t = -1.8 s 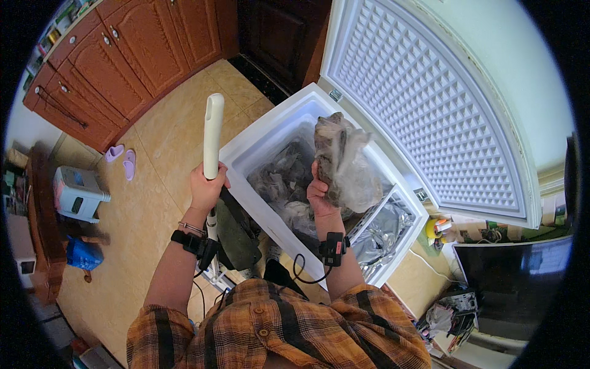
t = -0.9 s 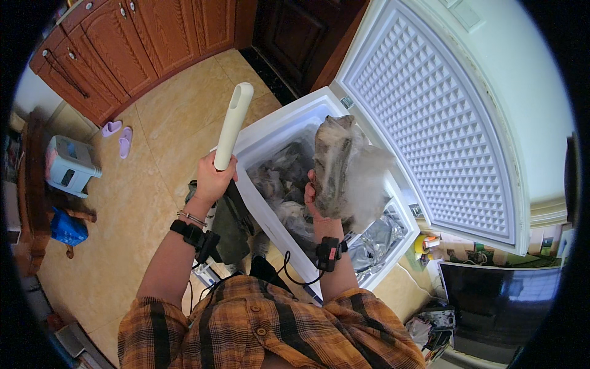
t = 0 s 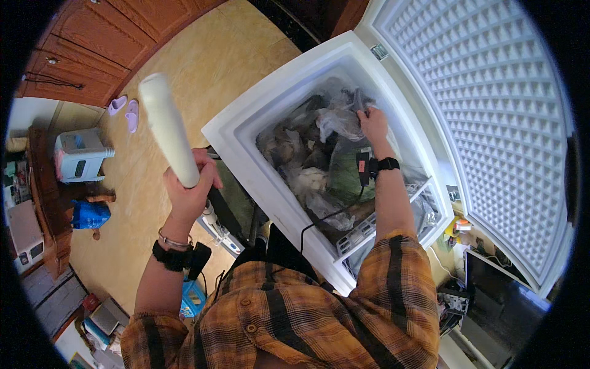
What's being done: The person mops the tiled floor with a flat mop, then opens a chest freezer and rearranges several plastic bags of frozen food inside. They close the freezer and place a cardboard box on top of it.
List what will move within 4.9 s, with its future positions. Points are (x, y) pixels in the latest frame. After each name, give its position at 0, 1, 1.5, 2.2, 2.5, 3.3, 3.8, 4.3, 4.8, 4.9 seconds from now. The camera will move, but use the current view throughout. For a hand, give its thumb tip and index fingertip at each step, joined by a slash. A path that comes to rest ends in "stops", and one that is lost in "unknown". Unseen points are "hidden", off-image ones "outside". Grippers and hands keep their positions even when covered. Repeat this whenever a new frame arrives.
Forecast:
flat mop with white handle: (192, 189) (201, 183) (206, 182) (187, 182) (191, 187) (194, 188) (187, 190) stops
clear bag of brown frozen food: (343, 115) (319, 115) (319, 117) (325, 131) (325, 131) hidden hidden hidden hidden hidden
small clear bag of dark frozen food: (329, 210) (329, 210) (329, 210) (323, 215) (326, 215) (332, 149) (322, 121) (307, 127) (298, 130) (296, 130)
left hand: (208, 163)/(209, 164) (202, 172)/(205, 191) (205, 171)/(205, 190) (205, 162)/(208, 162) (208, 160)/(209, 158) (208, 164)/(211, 164) (199, 175)/(202, 172) stops
right hand: (358, 113)/(365, 115) (332, 132)/(334, 132) (330, 134)/(332, 135) (335, 231)/(340, 220) (344, 220)/(343, 218) (339, 161)/(347, 163) (327, 134)/(330, 134) (317, 138)/(319, 140) (300, 147)/(303, 148) (295, 145)/(298, 147)

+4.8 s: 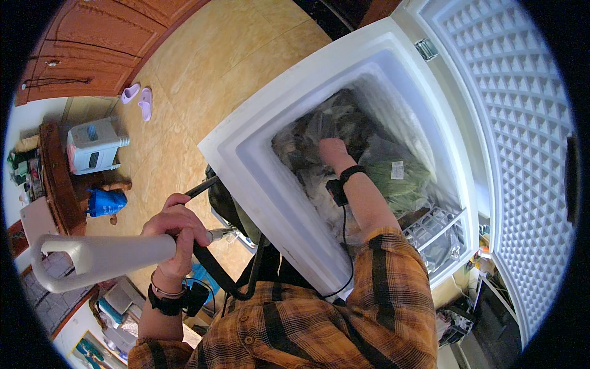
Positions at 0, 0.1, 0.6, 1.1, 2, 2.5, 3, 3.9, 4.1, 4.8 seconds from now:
flat mop with white handle: (173, 245) (174, 244) (183, 232) (186, 229) (173, 225) (182, 234) (181, 234) (188, 235) (195, 259) (206, 270)
small clear bag of dark frozen food: (321, 131) (319, 131) (308, 144) stops
bag of green vegetables: (396, 183) (396, 183) (396, 183) (387, 180) (350, 117) stops
bag of white frozen food: (323, 196) (323, 196) (323, 196) (323, 196) (323, 196) (329, 194) (334, 189) (340, 207) stops
silver foil zip bag: (377, 315) (377, 315) (377, 315) (377, 315) (377, 315) (377, 315) (377, 315) (377, 315) (386, 331) (381, 348)
left hand: (188, 223)/(189, 225) (188, 221)/(190, 222) (195, 214)/(196, 223) (198, 209)/(200, 208) (190, 209)/(190, 210) (184, 213)/(185, 214) (182, 212)/(182, 212) (192, 191)/(178, 162) (198, 219)/(178, 185) (161, 303)/(124, 291)
right hand: (323, 150)/(326, 151) (317, 148)/(321, 149) (367, 156)/(375, 158) (409, 186)/(414, 195) (345, 146)/(347, 123) (335, 188)/(338, 185) (323, 186)/(331, 179) (402, 285)/(398, 290) (392, 278)/(394, 282) (390, 292)/(389, 294)

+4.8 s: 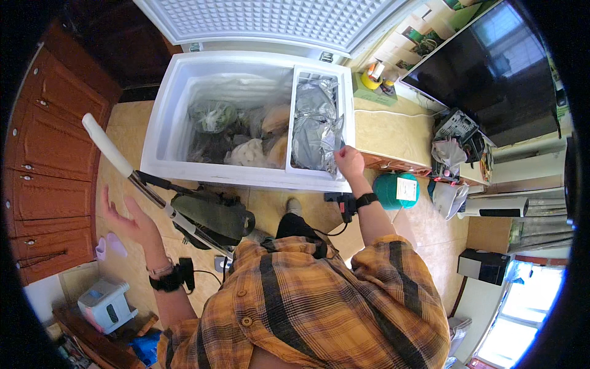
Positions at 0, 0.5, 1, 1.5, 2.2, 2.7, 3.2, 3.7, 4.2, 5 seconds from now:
left hand: (127, 196)/(106, 188) (320, 150)/(314, 144) (326, 146)/(319, 145) (307, 138)/(302, 137) (323, 148)/(320, 148) (317, 179)/(310, 177) (323, 187)/(314, 185) (321, 187)/(319, 187) (326, 184)/(324, 182) (328, 186)/(329, 182)
right hand: (335, 153)/(341, 156) (325, 165)/(323, 162) (335, 147)/(338, 149) (340, 147)/(341, 150) (334, 151)/(334, 155) (328, 176)/(334, 182) (319, 179)/(326, 187) (329, 176)/(333, 182) stops

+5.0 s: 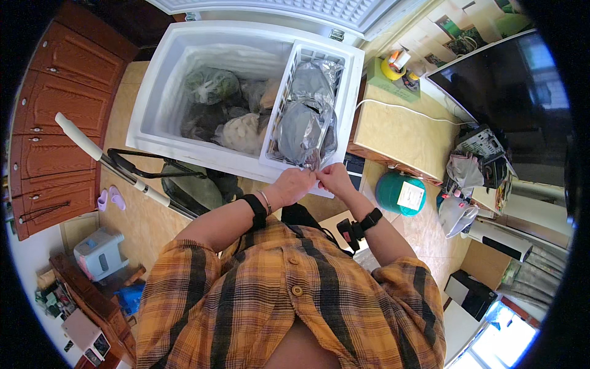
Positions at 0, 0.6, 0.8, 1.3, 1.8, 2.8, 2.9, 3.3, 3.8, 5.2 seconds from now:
flat mop with white handle: (132, 180) (132, 180) (132, 180) (132, 180) (132, 180) (132, 180) (132, 180) (132, 180) (130, 188) (132, 195)
white chest freezer lid: (295, 9) (295, 9) (295, 9) (295, 9) (295, 9) (295, 9) (295, 9) (295, 9) outside (231, 92)
left hand: (307, 184)/(309, 180) (306, 185)/(304, 183) (302, 186)/(301, 184) (304, 187)/(302, 185) (299, 169)/(297, 170) (214, 156)/(207, 143) (167, 162)/(150, 149) (124, 161)/(93, 169) (125, 144)/(96, 145) (117, 159)/(116, 159)
right hand: (315, 172)/(318, 183) (321, 162)/(326, 173) (326, 141)/(333, 151) (336, 103)/(343, 109) (326, 105)/(335, 105) (323, 109)/(335, 100) (335, 52)/(346, 38) unknown

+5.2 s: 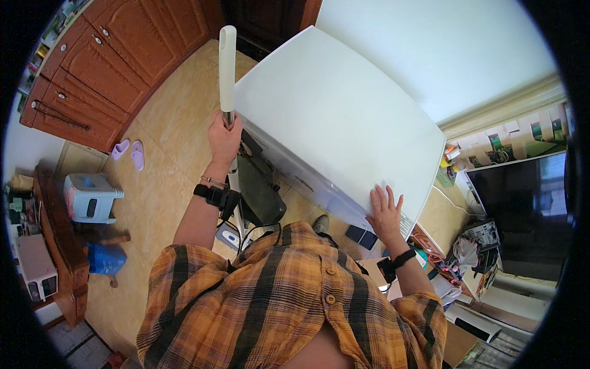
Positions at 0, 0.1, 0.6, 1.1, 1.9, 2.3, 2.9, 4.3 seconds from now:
flat mop with white handle: (232, 161) (232, 163) (229, 157) (225, 155) (256, 202) (272, 208) (282, 198) (253, 161)
white chest freezer lid: (341, 125) (341, 127) (354, 133) stops
open cardboard box: (378, 275) (378, 275) (378, 275) (378, 275) (378, 275) (372, 311) (375, 314) (500, 204)
left hand: (237, 118)/(233, 117) (238, 117)/(233, 117) (233, 116)/(229, 114) (226, 112)/(221, 105) (250, 155)/(245, 150) (279, 142)/(271, 139) (290, 144)/(282, 140) (264, 144)/(261, 144)
right hand: (370, 220)/(374, 191) (367, 220)/(371, 191) (389, 251)/(401, 242) (367, 265)/(367, 268) (328, 302)/(321, 302) (322, 306)/(312, 302) (328, 319)/(326, 317) (487, 277)/(481, 275)

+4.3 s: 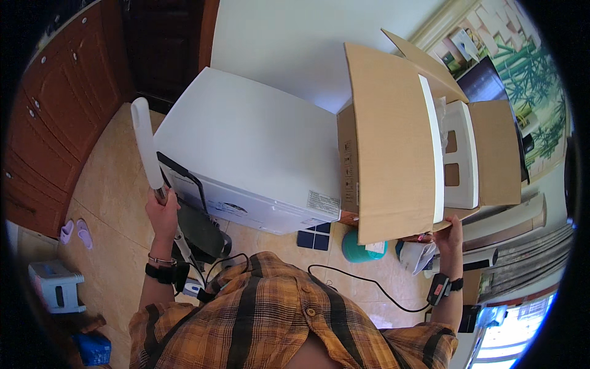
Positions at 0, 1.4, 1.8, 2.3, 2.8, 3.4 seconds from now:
flat mop with white handle: (168, 210) (158, 255) outside outside outside outside
open cardboard box: (424, 148) (278, 89) (296, 115) stops
left hand: (171, 191)/(168, 191) (154, 232)/(150, 233) outside unknown
right hand: (449, 216)/(442, 218) (376, 79)/(366, 89) (331, 231)/(327, 235) (293, 309)/(284, 299) (240, 368)/(231, 363) (233, 360)/(230, 358)

